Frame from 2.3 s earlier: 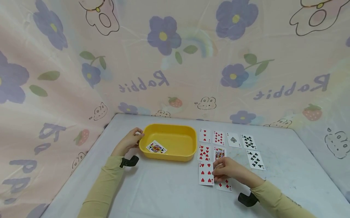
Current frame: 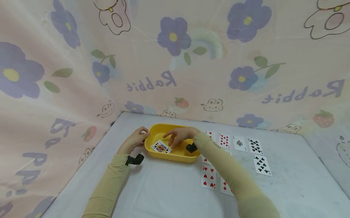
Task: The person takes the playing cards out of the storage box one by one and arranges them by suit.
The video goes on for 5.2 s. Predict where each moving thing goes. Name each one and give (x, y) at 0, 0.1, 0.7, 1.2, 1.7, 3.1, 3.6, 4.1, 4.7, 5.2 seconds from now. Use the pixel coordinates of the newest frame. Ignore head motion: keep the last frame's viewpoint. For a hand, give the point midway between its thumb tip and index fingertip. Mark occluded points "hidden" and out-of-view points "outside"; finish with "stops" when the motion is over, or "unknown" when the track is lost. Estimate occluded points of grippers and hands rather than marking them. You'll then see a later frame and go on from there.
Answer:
spades face card: (161, 147) (161, 147) (161, 148) (161, 147) (166, 146) (241, 159) (243, 161) stops
right hand: (169, 143) (167, 143) (161, 145) (163, 145) (170, 141) (248, 151) (249, 154) (250, 157) stops

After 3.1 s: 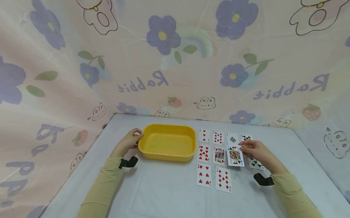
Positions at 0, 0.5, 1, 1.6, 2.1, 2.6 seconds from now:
right hand: (241, 147) (243, 150) (244, 154) (245, 154) (247, 153) (244, 151)

